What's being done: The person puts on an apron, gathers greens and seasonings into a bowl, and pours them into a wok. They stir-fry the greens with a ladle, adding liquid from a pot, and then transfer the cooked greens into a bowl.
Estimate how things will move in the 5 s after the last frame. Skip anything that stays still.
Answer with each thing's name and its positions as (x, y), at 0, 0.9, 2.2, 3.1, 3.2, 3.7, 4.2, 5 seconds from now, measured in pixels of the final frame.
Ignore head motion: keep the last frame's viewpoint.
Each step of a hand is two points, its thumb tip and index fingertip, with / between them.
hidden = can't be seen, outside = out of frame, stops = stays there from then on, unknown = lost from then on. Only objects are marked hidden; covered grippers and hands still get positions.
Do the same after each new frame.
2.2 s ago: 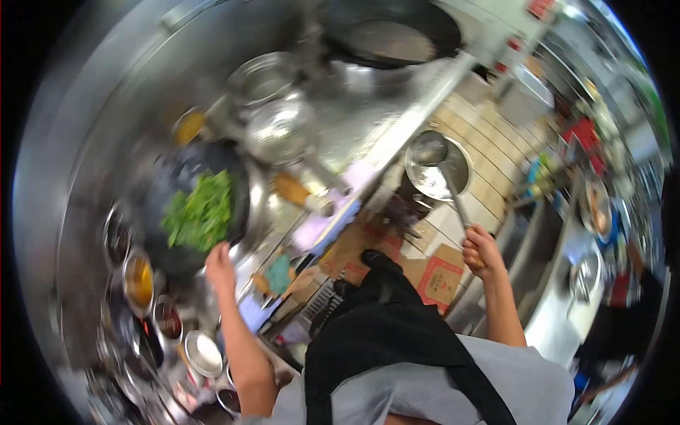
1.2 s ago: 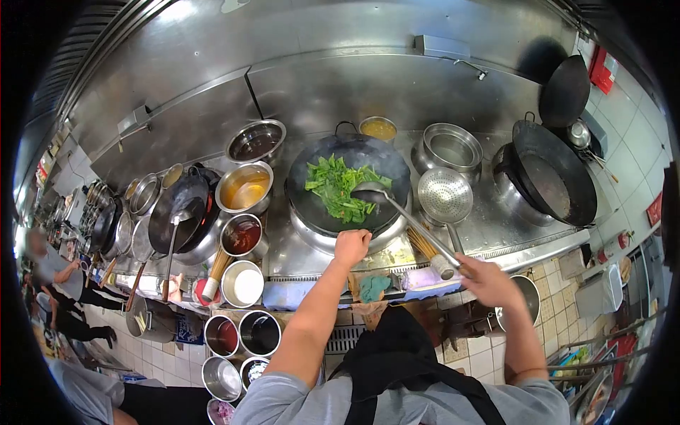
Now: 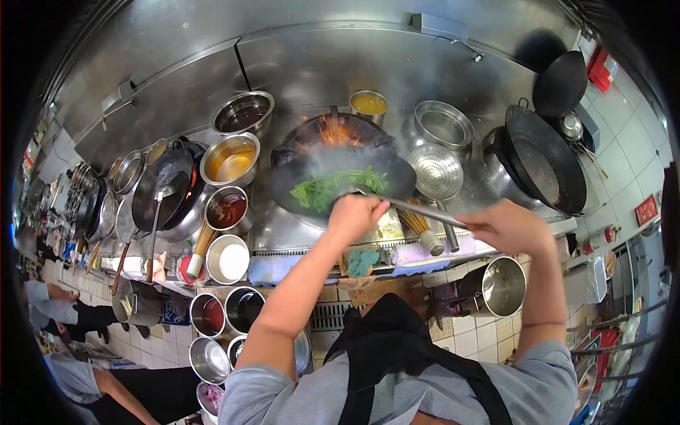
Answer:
black wok with loop handles: (342, 186) (340, 158) (340, 158) (338, 161) (342, 176) (341, 178) (344, 186) (337, 161)
long steel ladle with wooden grip: (409, 207) (406, 164) (372, 179) (416, 185) (440, 196) (388, 161) (427, 201) (400, 182)
left hand: (386, 205)/(377, 210) (385, 251)/(382, 247) (354, 223)/(348, 220) (368, 207)/(362, 208) (384, 211)/(377, 213) (385, 246)/(378, 249) (390, 209)/(381, 213) (368, 209)/(365, 206)
right hand: (480, 234)/(461, 219) (437, 207)/(435, 191) (410, 220)/(403, 203) (482, 236)/(471, 208) (526, 243)/(509, 213) (438, 195)/(428, 174) (511, 220)/(490, 200) (451, 215)/(445, 199)

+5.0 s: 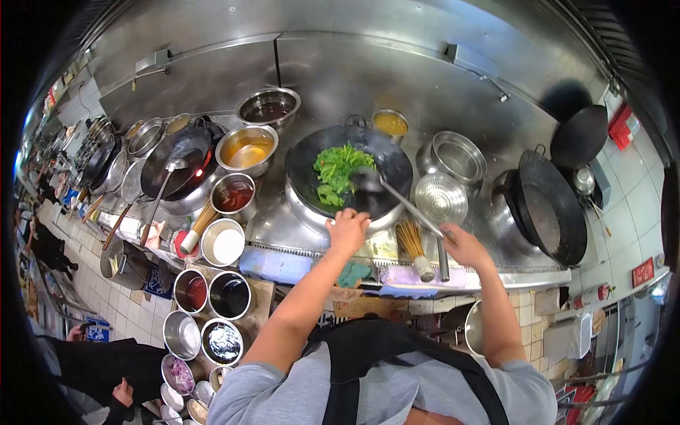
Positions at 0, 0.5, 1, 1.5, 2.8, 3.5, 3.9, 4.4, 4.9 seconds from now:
long steel ladle with wooden grip: (404, 203) (390, 180) (374, 206) (423, 229) (385, 197) (431, 194) (451, 253) (446, 261) (446, 261)
left hand: (368, 223)/(366, 220) (302, 366)/(300, 367) (314, 343)/(316, 343) (299, 347)/(298, 350) (300, 338)/(299, 340) (301, 338)/(301, 339) (329, 354)/(326, 354) (349, 346)/(348, 344) (361, 423)/(357, 422)
right hand: (447, 244)/(444, 227) (409, 218)/(410, 206) (426, 242)/(412, 224) (477, 270)/(469, 248) (414, 254)/(413, 237) (437, 259)/(441, 244) (448, 300)/(455, 288) (451, 374)/(446, 371) (459, 366)/(456, 364)

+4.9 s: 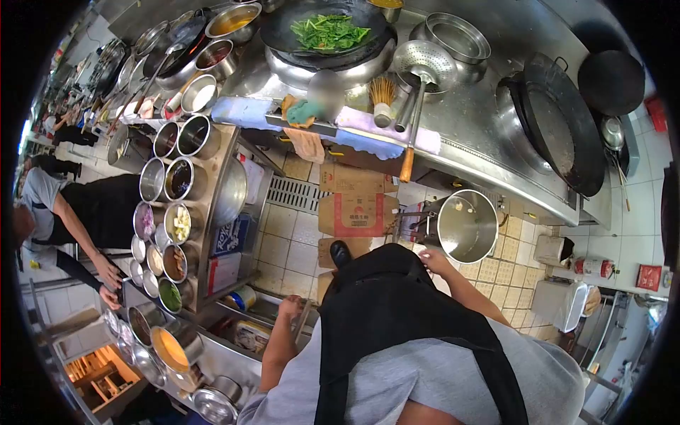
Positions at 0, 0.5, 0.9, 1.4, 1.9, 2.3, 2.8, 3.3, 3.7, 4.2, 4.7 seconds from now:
long steel ladle with wooden grip: (416, 115) (416, 115) (416, 115) (416, 115) (416, 115) (416, 115) (416, 115) (418, 115) (401, 39) (320, 44) (324, 47)
left hand: (304, 300)/(303, 298) (367, 293)/(363, 288) (380, 306)/(374, 302) (385, 299)/(380, 295) (428, 340)/(426, 339) (422, 338)/(421, 336) (326, 314)/(330, 319) (273, 255)/(273, 256) (262, 222)/(261, 224) (287, 58)/(287, 50) (314, 53)/(309, 56)
right hand: (421, 258)/(419, 255) (468, 270)/(465, 270) (492, 278)/(489, 278) (495, 271)/(492, 273) (503, 252)/(500, 252) (497, 265)/(497, 264) (441, 277)/(444, 278) (413, 153)/(407, 154) (406, 91)/(404, 87) (329, 72)/(337, 60) (341, 76)/(348, 59)

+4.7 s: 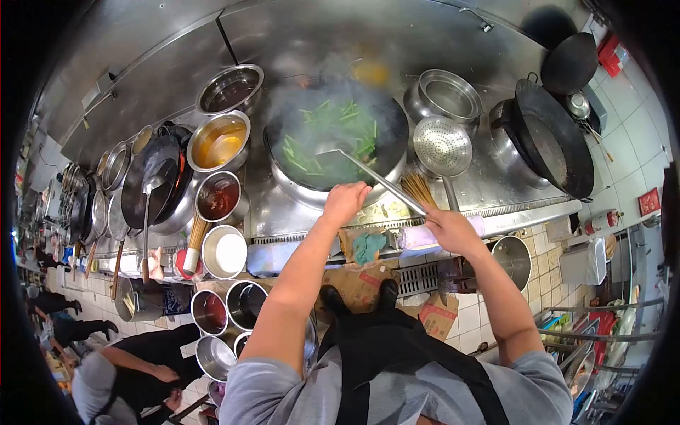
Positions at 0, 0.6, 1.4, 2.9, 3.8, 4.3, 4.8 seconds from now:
black wok with loop handles: (336, 136) (341, 146) (340, 148) (352, 140) stops
long steel ladle with wooden grip: (377, 178) (398, 173) (390, 174) (353, 161) (406, 189) (439, 176) (374, 145)
left hand: (370, 189)/(362, 191) (384, 206)/(374, 211) (386, 196)/(373, 201) (326, 329)/(326, 326) (357, 288)/(353, 274) (339, 285)/(337, 279) (365, 194)/(361, 188)
right hand: (429, 224)/(426, 200) (460, 213)/(445, 193) (458, 211)/(441, 195) (400, 203)/(391, 182) (474, 242)/(466, 218) (508, 216)/(496, 191) (391, 193)/(394, 181)

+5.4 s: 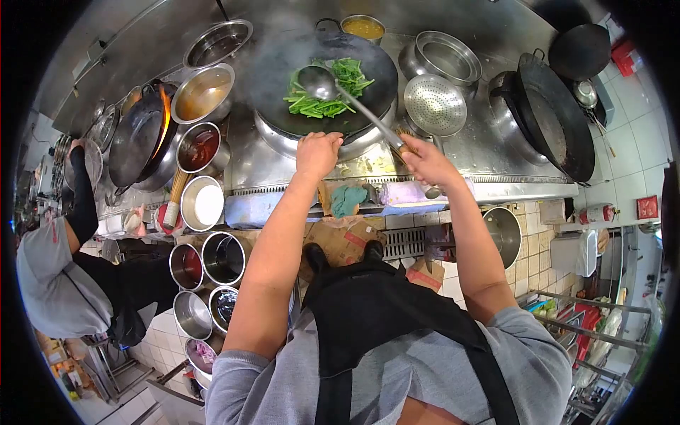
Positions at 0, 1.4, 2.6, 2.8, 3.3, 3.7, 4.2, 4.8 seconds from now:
black wok with loop handles: (324, 85) (325, 112) (322, 82) stops
long steel ladle with wooden grip: (361, 110) (372, 99) (388, 140) (382, 106) (362, 75) (351, 117) (379, 118) (351, 120)
left hand: (340, 139)/(338, 136) (369, 185)/(358, 189) (353, 150)/(347, 140) (362, 214)/(364, 204) (305, 306)/(304, 307) (301, 288)/(305, 289) (320, 202)/(321, 190) (347, 139)/(341, 143)
right hand: (405, 157)/(403, 143) (441, 151)/(428, 125) (440, 199)/(431, 173) (417, 162)/(418, 138) (374, 121)/(372, 118) (417, 157)/(406, 137) (423, 175)/(418, 150) (388, 169)/(386, 148)

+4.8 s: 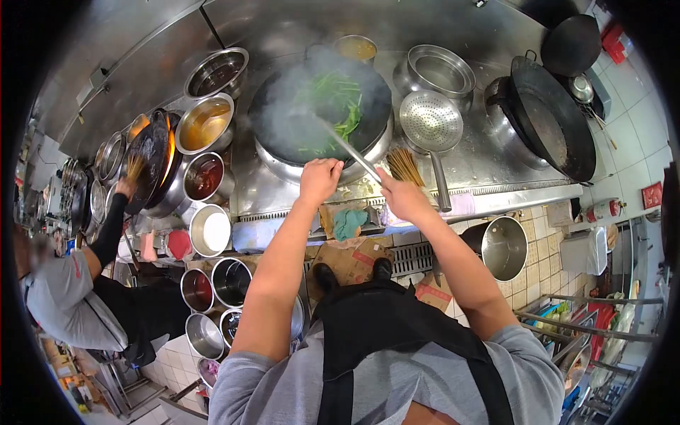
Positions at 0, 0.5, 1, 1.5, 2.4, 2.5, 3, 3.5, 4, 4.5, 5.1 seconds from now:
black wok with loop handles: (321, 112) (321, 134) (322, 136) (322, 143) (318, 112) stops
long steel ladle with wooden grip: (345, 146) (414, 175) (357, 120) (394, 170) (379, 146) (380, 126) (365, 108) (411, 151) (423, 165) (379, 130) (377, 159)
left hand: (343, 165)/(338, 169) (364, 175)/(355, 176) (362, 209)/(354, 212) (364, 174)/(351, 176) (347, 183)/(346, 174) (349, 238)/(352, 228) (308, 324)/(310, 323) (315, 297)/(316, 297) (321, 306)/(322, 308) (334, 314)/(331, 313) (329, 251)/(322, 246)
right hand: (384, 192)/(381, 171) (524, 239)/(507, 198) (423, 172)/(409, 146) (495, 215)/(475, 187) (433, 201)/(425, 177) (414, 179)/(415, 157) (376, 145)/(381, 129) (434, 168)/(433, 156) (484, 206)/(479, 186) (394, 177)/(399, 161) (395, 184)/(392, 178)

